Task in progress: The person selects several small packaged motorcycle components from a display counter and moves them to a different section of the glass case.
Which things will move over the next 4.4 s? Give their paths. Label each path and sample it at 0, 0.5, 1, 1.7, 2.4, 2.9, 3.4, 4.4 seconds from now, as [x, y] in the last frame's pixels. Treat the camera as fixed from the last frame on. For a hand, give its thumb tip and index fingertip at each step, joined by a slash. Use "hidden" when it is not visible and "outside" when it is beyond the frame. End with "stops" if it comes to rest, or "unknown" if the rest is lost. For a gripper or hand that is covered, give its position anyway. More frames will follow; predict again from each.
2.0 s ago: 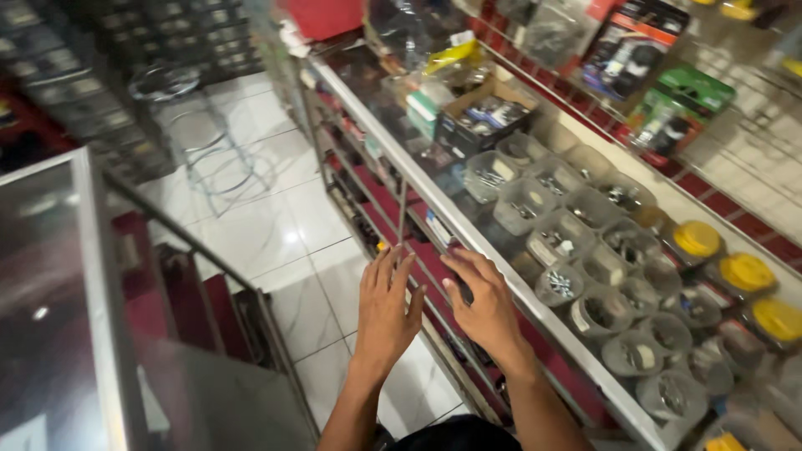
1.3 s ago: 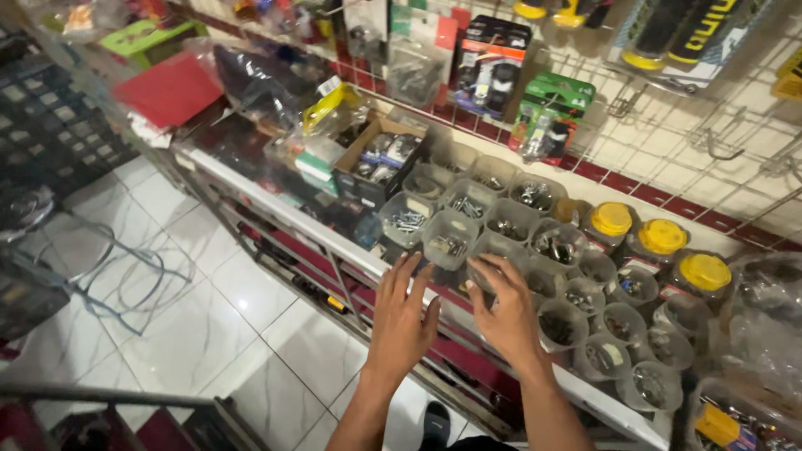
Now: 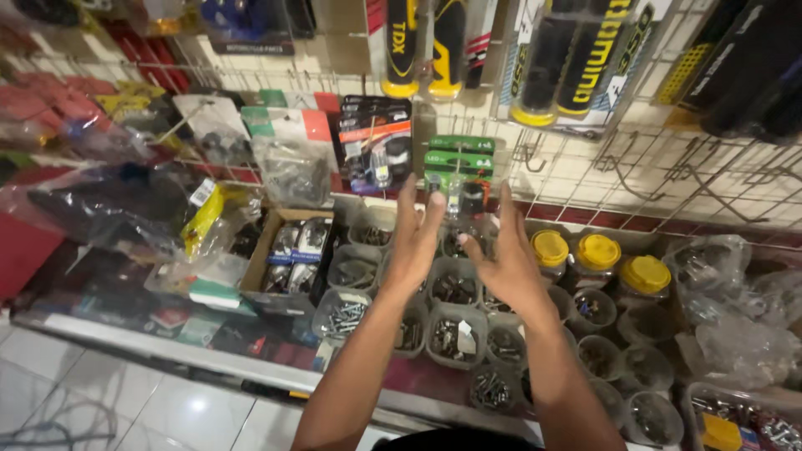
green LED bulb blister pack: [457, 188] [454, 194] [447, 220] [396, 288] [295, 450] outside outside hidden
left hand: [436, 199]/[413, 177] [443, 186]/[429, 175] [447, 187]/[442, 180] [388, 313]/[384, 287] outside outside outside unknown
right hand: [463, 238]/[508, 182] [448, 242]/[495, 183] [439, 270]/[481, 202] [412, 337]/[432, 268] outside/[295, 435] outside outside unknown

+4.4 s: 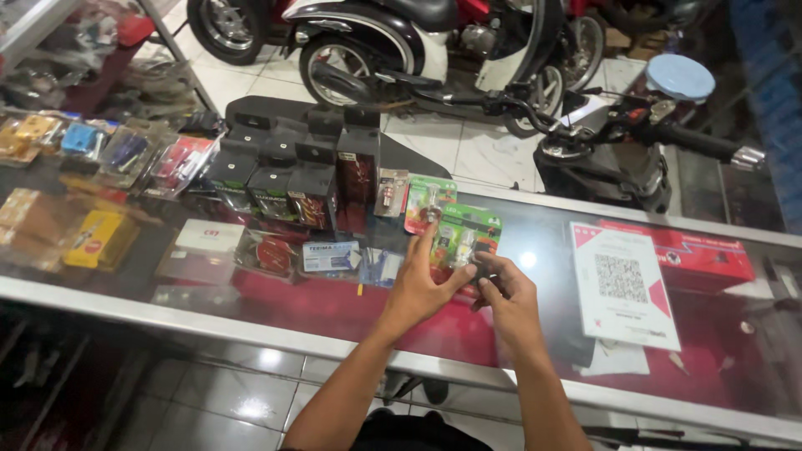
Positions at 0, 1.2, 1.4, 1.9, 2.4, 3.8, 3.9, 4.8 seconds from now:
green LED bulb blister pack: [465, 246] [453, 208] [449, 208] [457, 206] [458, 213] [460, 217] [458, 219] [470, 219]
left hand: [472, 271]/[432, 222] [452, 220]/[450, 195] [452, 227]/[450, 200] [451, 235]/[447, 199] [450, 243]/[451, 209] [452, 246]/[446, 227] [452, 249]/[447, 226] [511, 326]/[524, 286]
right hand: [480, 282]/[477, 256] [477, 224]/[489, 185] [475, 225]/[482, 198] [475, 212]/[470, 208] [475, 215]/[475, 210] [478, 224]/[477, 217] [479, 224]/[479, 216] [524, 332]/[544, 306]

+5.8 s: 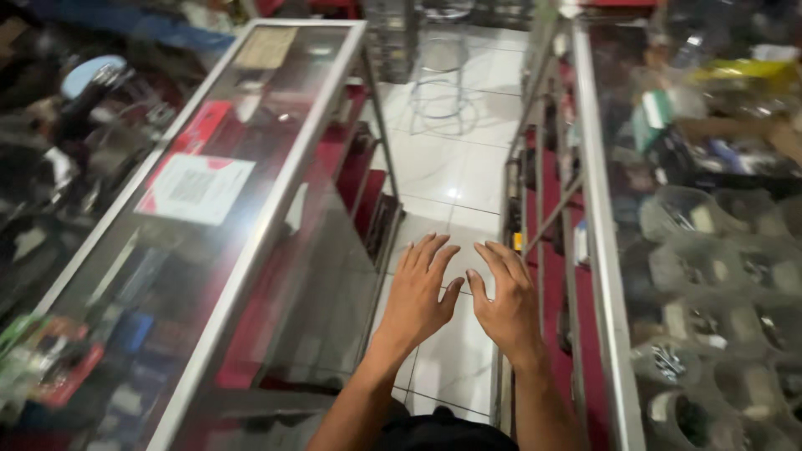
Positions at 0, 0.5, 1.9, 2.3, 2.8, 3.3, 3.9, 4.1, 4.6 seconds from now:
green LED bulb blister pack: hidden hidden outside outside outside outside outside outside [663, 181]
left hand: [458, 281]/[455, 247] [582, 273]/[596, 236] outside outside outside outside outside outside [653, 209]/[663, 163]
right hand: [471, 272]/[478, 244] [603, 277]/[621, 251] outside outside outside outside outside outside [649, 216]/[683, 195]

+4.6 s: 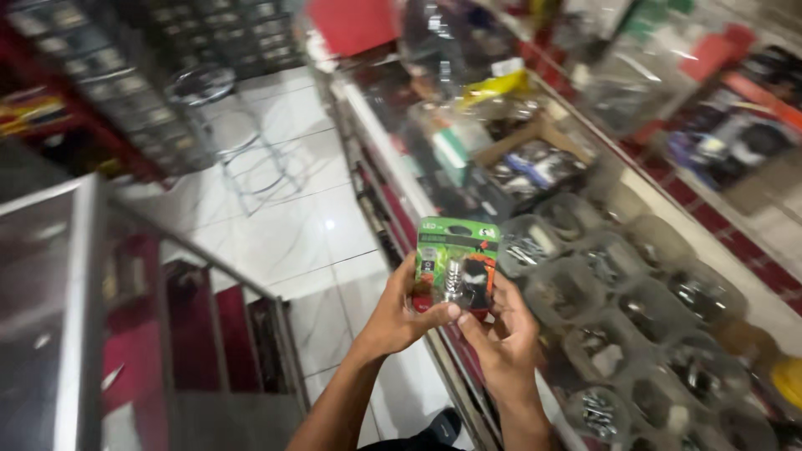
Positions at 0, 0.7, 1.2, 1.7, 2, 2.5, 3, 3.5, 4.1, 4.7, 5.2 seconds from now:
green LED bulb blister pack: [455, 267] outside outside outside outside outside outside outside outside outside outside
left hand: [458, 311]/[446, 249] outside outside outside outside outside outside outside outside outside outside
right hand: [461, 312]/[480, 268] outside outside outside outside outside outside outside outside outside outside

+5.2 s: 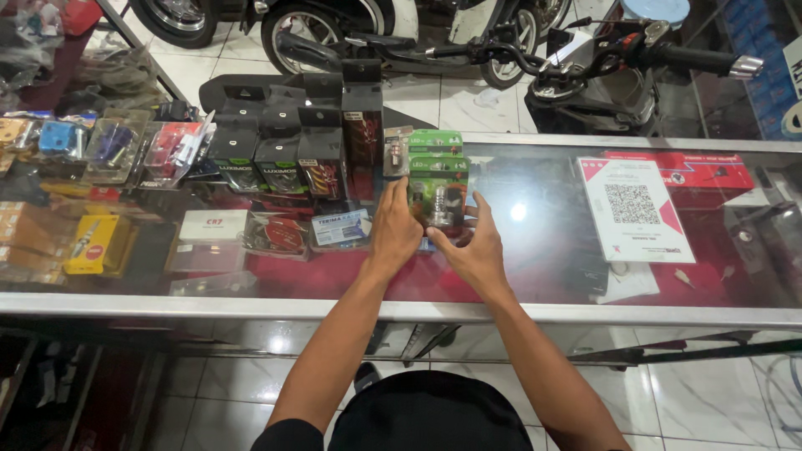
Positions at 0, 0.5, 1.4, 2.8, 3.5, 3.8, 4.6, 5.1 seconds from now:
green LED bulb blister pack: [439, 197] [495, 219] stops
left hand: [407, 214]/[404, 176] [476, 244]/[476, 207] outside unknown
right hand: [429, 232]/[476, 191] [516, 269]/[559, 237] outside unknown

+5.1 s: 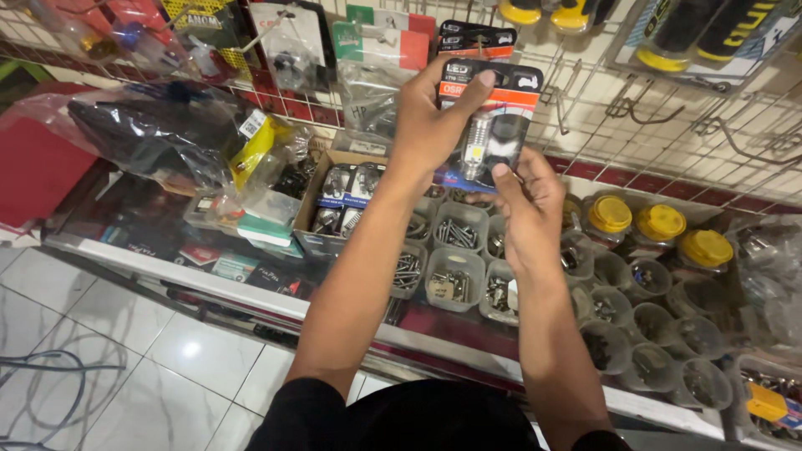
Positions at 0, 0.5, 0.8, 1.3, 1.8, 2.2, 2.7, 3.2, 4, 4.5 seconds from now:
black and orange Osram bulb pack: [486, 127] [461, 212] [466, 270] [464, 362] outside outside outside outside outside outside
left hand: [489, 76]/[488, 65] [455, 224]/[455, 245] [461, 286]/[471, 302] [473, 395]/[484, 399] outside outside outside outside outside outside
right hand: [498, 165]/[493, 147] [495, 234]/[485, 230] [502, 288]/[492, 286] [499, 374]/[492, 373] outside outside outside outside outside outside

